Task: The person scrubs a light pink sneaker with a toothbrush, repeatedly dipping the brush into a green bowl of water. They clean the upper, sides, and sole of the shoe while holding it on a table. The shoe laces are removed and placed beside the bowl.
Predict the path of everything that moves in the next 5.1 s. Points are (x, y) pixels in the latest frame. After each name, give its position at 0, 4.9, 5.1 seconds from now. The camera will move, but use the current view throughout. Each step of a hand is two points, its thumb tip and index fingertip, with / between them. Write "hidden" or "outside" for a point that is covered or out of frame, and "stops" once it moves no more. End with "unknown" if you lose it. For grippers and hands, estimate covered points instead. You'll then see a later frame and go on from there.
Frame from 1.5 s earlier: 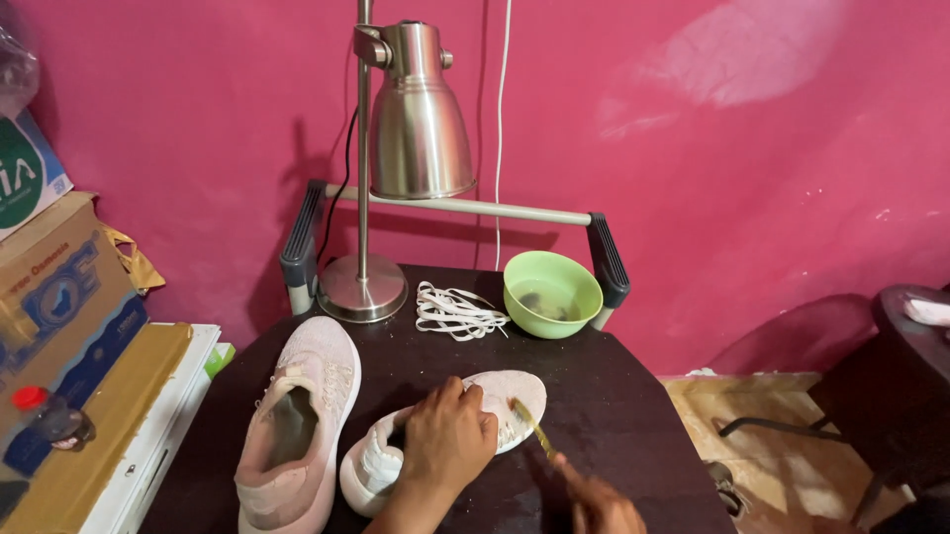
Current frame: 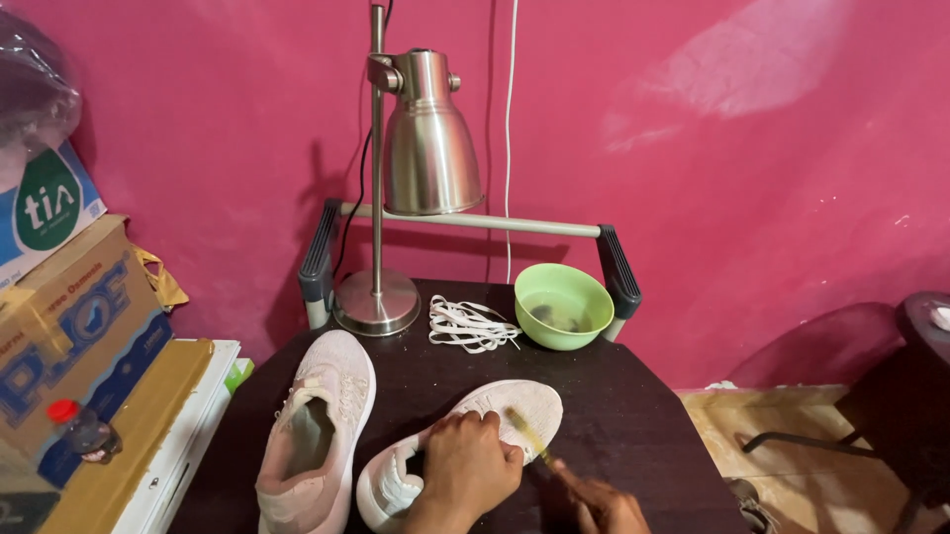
left hand: (504, 444)/(488, 433) (491, 406)/(469, 362) (489, 405)/(466, 360)
right hand: (588, 490)/(565, 451) (533, 524)/(535, 461) (541, 518)/(542, 463)

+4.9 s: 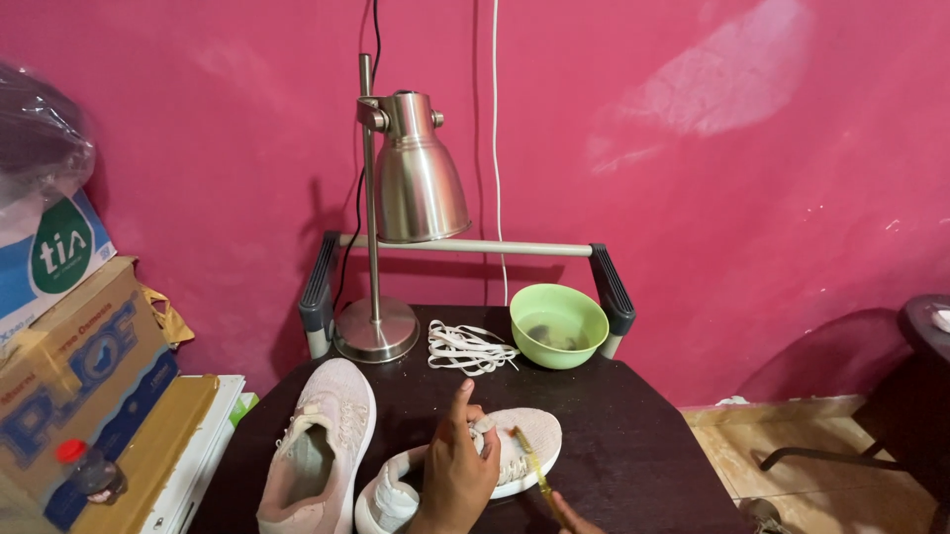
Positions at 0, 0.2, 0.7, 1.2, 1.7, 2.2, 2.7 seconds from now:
left hand: (489, 429)/(464, 385) (487, 427)/(461, 383) (487, 427)/(443, 375) (482, 429)/(445, 376) (484, 428)/(445, 375) (484, 429)/(446, 376) (494, 431)/(477, 376)
right hand: outside/(543, 489) outside/(549, 489) outside/(546, 501) (550, 513)/(541, 476) stops

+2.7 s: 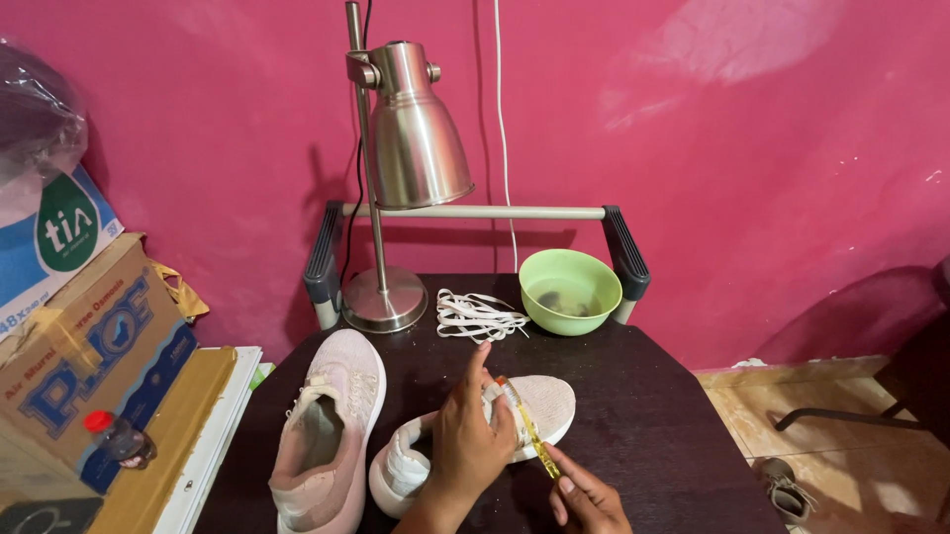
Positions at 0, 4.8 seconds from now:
left hand: (501, 401)/(482, 345) (527, 416)/(477, 338)

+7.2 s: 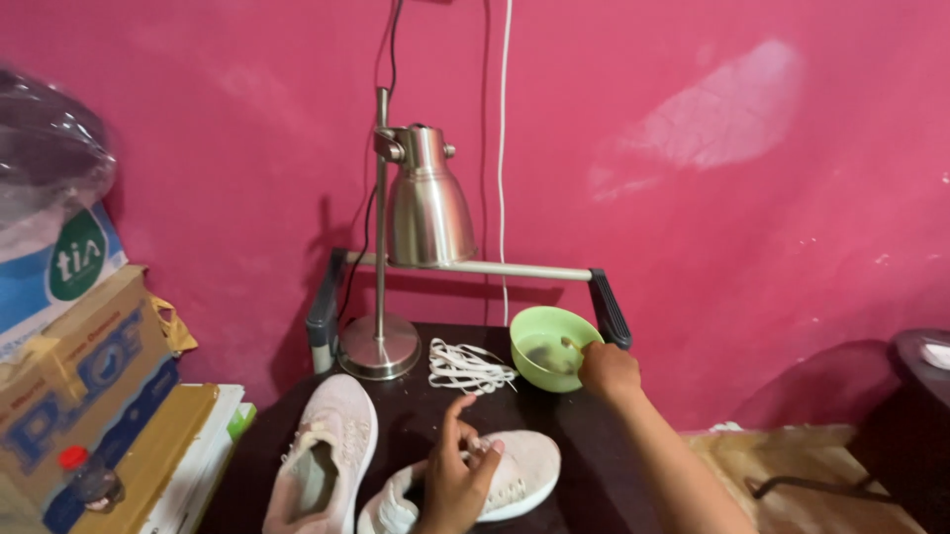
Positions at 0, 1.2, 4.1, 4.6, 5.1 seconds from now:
yellow toothbrush: (574, 349) (518, 507) hidden (543, 523) (581, 500)
left hand: (498, 444)/(473, 398) (498, 440)/(482, 413) (507, 473)/(464, 395) (506, 469)/(461, 394) (494, 451)/(461, 395)
right hand: (594, 368)/(590, 361) outside/(529, 521) unknown

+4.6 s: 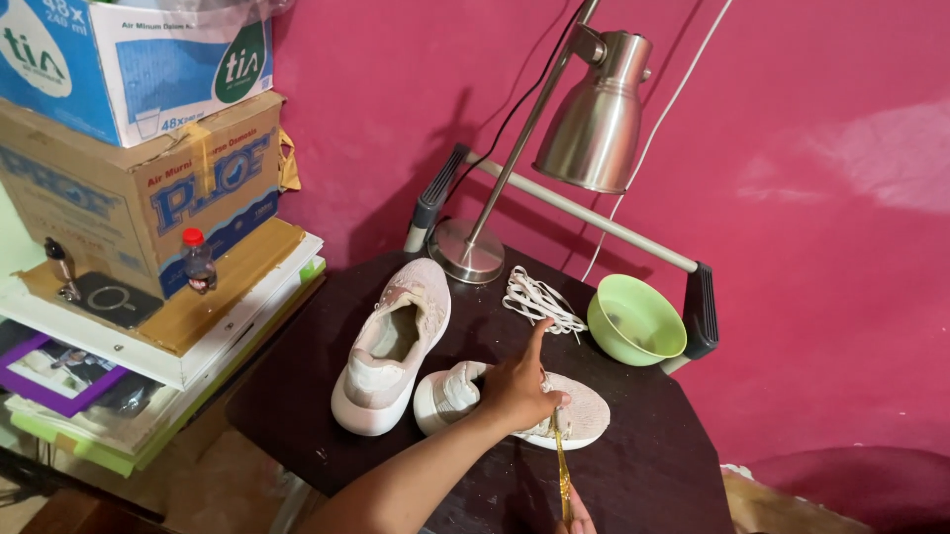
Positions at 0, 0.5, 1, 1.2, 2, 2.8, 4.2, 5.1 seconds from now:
light pink sneaker: (512, 402) (511, 403) (523, 405) (528, 399) (540, 404) (546, 402) (529, 408) (524, 422)
yellow toothbrush: (561, 463) (599, 461) (589, 451) (599, 441) (567, 442) (624, 445) (696, 460) (621, 490)
left hand: (568, 399)/(550, 317) (562, 379)/(548, 318) (559, 364)/(553, 314) (552, 364)/(544, 313) (556, 363)/(547, 318) (554, 367)/(548, 323) (509, 429)/(512, 352) (470, 474)/(442, 399)
right hand: (577, 515)/(570, 473) (592, 512)/(604, 479) (594, 506)/(592, 471) (596, 510)/(592, 469) (599, 506)/(593, 463) (614, 512)/(615, 465) (682, 521)/(702, 483) outside/(644, 500)

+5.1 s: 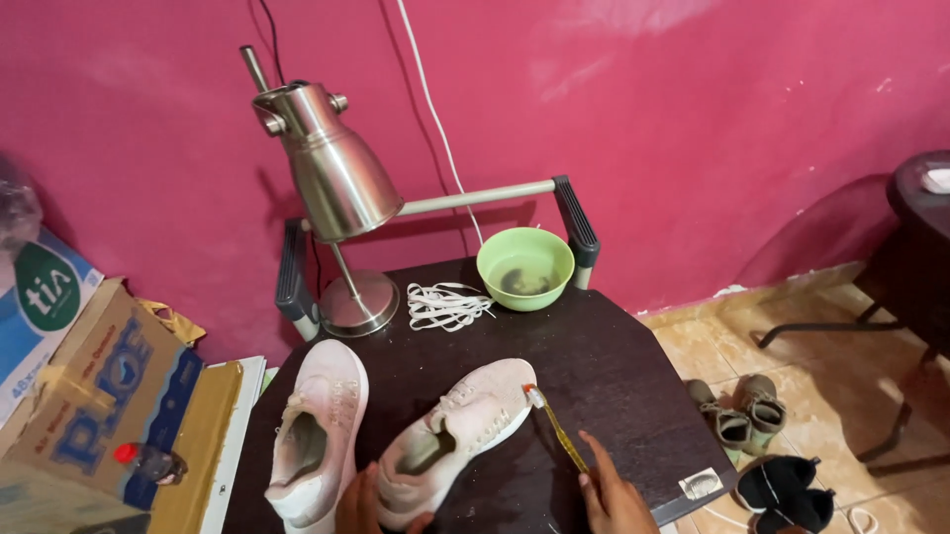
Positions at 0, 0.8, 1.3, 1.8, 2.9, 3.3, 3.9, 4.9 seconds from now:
light pink sneaker: (453, 435) (446, 398) (483, 368) (469, 389) (470, 398) (467, 395) (467, 377) (469, 388)
yellow toothbrush: (561, 433) (608, 408) (609, 408) (611, 408) (524, 475) (630, 402) (645, 414) (541, 432)
left hand: (429, 509)/(370, 468) (389, 407)/(383, 416) (402, 397)/(397, 402) (397, 425)/(391, 427) (407, 432)/(397, 438) (398, 438)/(383, 443) (378, 430)/(363, 421) (396, 429)/(390, 437)
right hand: (583, 477)/(584, 428) (619, 457)/(623, 418) unknown

